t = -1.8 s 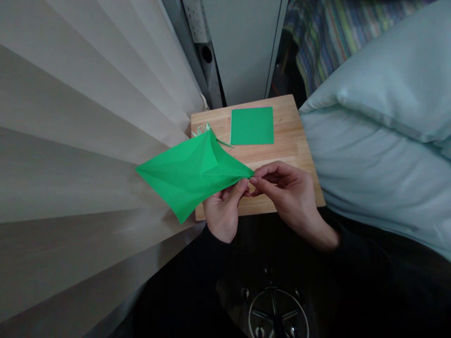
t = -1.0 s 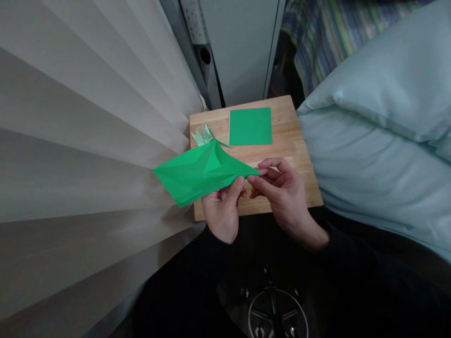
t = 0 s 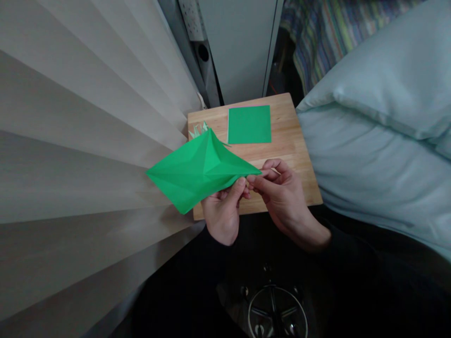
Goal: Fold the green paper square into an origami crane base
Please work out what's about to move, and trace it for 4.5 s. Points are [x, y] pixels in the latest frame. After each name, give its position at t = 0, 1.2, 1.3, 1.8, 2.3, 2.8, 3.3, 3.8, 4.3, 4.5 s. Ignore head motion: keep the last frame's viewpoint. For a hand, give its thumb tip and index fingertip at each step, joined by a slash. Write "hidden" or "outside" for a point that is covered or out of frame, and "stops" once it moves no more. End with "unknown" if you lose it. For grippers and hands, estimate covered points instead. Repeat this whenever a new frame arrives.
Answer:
creased green origami paper: [199, 172] [194, 174] [195, 174] [195, 174] [195, 174] [191, 175] [191, 178] [185, 165] [193, 156] [195, 154]
left hand: [250, 177]/[244, 188] [245, 175]/[239, 188] [245, 175]/[239, 189] [244, 175]/[231, 185] [239, 175]/[230, 183] [241, 176]/[235, 188] unknown
right hand: [246, 180]/[264, 170] [248, 174]/[265, 167] [249, 174]/[266, 167] [261, 163]/[269, 166] [255, 172]/[265, 165] [256, 169]/[263, 167] [245, 181]/[251, 179] [241, 182]/[250, 182] [241, 180]/[245, 185] [239, 182]/[245, 184]

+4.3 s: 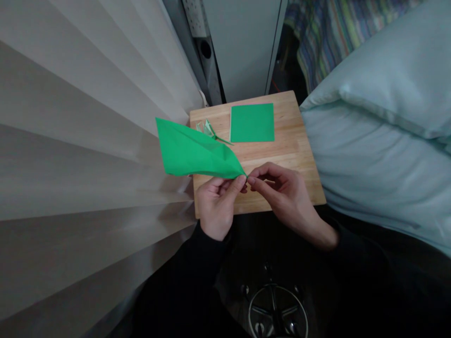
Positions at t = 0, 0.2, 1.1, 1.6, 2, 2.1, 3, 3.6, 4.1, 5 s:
creased green origami paper: [197, 153] [198, 152] [232, 159] [214, 142] [215, 168] [220, 173] [289, 228] [268, 220] stops
right hand: [245, 178]/[249, 183] [243, 180]/[248, 182] [244, 189]/[248, 197] [247, 178]/[254, 175] [252, 172]/[257, 175] [261, 163]/[266, 168] [257, 186]/[268, 194] [254, 190]/[265, 197] [253, 192]/[263, 200] [249, 187]/[257, 198]

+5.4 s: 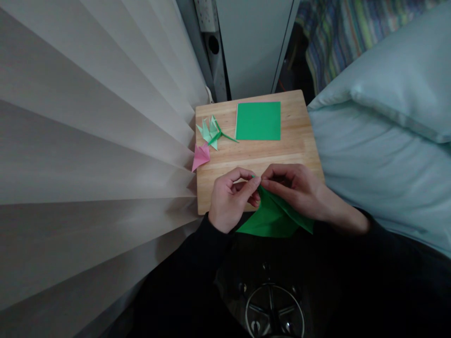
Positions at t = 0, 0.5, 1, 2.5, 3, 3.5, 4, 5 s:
creased green origami paper: [273, 216] [272, 218] [273, 214] [268, 210] [273, 186] [281, 177] [272, 161] [268, 162]
left hand: [267, 178]/[258, 183] [264, 179]/[254, 186] [274, 187]/[259, 184] [269, 182]/[259, 168] [272, 155]/[257, 143] [274, 151]/[267, 151] [271, 155]/[276, 157] [268, 165]/[273, 164]
right hand: [257, 183]/[261, 194] [258, 186]/[261, 196] [257, 180]/[268, 188] [260, 162]/[259, 164] [265, 154]/[271, 158] [270, 152]/[276, 160] [274, 154]/[277, 154] [268, 162]/[277, 159]

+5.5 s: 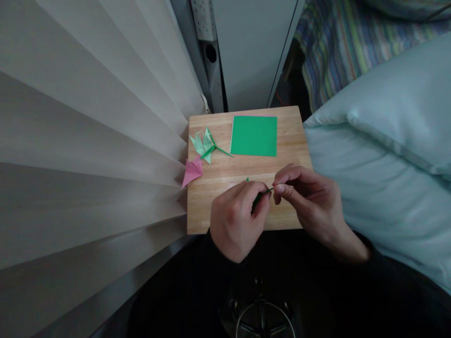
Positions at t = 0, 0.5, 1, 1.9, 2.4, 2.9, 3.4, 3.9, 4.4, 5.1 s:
creased green origami paper: [259, 195] [258, 188] [278, 219] [269, 217] [265, 218] [265, 217] [269, 220] [271, 223] [270, 221] [266, 227]
left hand: [262, 194]/[268, 197] [260, 189]/[264, 192] [268, 192]/[266, 189] [276, 201]/[259, 200] [270, 185]/[257, 202] [267, 185]/[258, 202] [265, 185]/[256, 201] [263, 186]/[256, 200] [265, 186]/[255, 200] [268, 187]/[259, 206]
right hand: [271, 188]/[276, 189] [266, 190]/[274, 185] [262, 204]/[271, 192] [263, 205]/[277, 214] [262, 203]/[281, 213] [259, 205]/[276, 210] [264, 196]/[269, 206] [266, 191]/[280, 208] [268, 201]/[273, 206] [261, 206]/[275, 211]

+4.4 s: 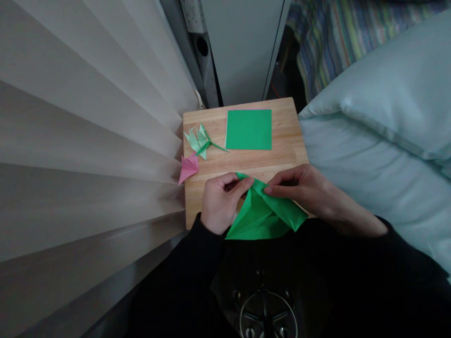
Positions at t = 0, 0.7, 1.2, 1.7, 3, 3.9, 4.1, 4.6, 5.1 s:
creased green origami paper: [264, 212] [260, 218] [261, 216] [260, 217] [261, 217] [275, 214] [271, 214] [268, 209] [269, 205]
left hand: [258, 178]/[249, 193] [261, 179]/[253, 198] [258, 174]/[249, 192] [254, 170]/[243, 190] [249, 170]/[240, 172] [271, 184]/[260, 186] [275, 192]/[262, 194] [264, 200]/[265, 206] [271, 193]/[271, 197]
right hand: [261, 193]/[267, 197] [254, 198]/[269, 202] [255, 187]/[272, 203] [255, 192]/[267, 204] [256, 193]/[262, 201] [258, 181]/[265, 192] [259, 185]/[266, 191] [260, 202]/[267, 199] [265, 193]/[270, 197]

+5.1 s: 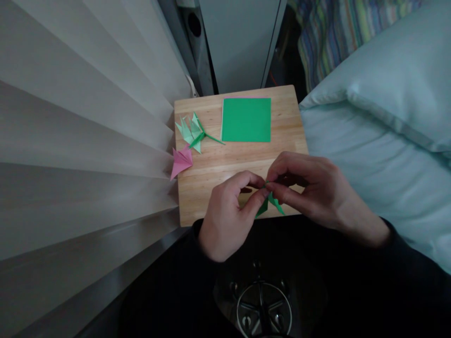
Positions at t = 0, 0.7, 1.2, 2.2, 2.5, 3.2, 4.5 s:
creased green origami paper: [268, 202] [271, 207] [270, 213] [279, 227] [280, 221] [275, 225] [271, 216]
left hand: [271, 189]/[271, 193] [273, 192]/[274, 196] [277, 197]/[275, 198] [271, 186]/[261, 192] [271, 183]/[262, 188] [258, 180]/[254, 189] [269, 183]/[256, 193]
right hand: [265, 189]/[270, 193] [268, 193]/[271, 194] [272, 189]/[274, 196] [265, 186]/[273, 202] [263, 188]/[270, 199] [260, 195]/[264, 203] [261, 187]/[270, 199]

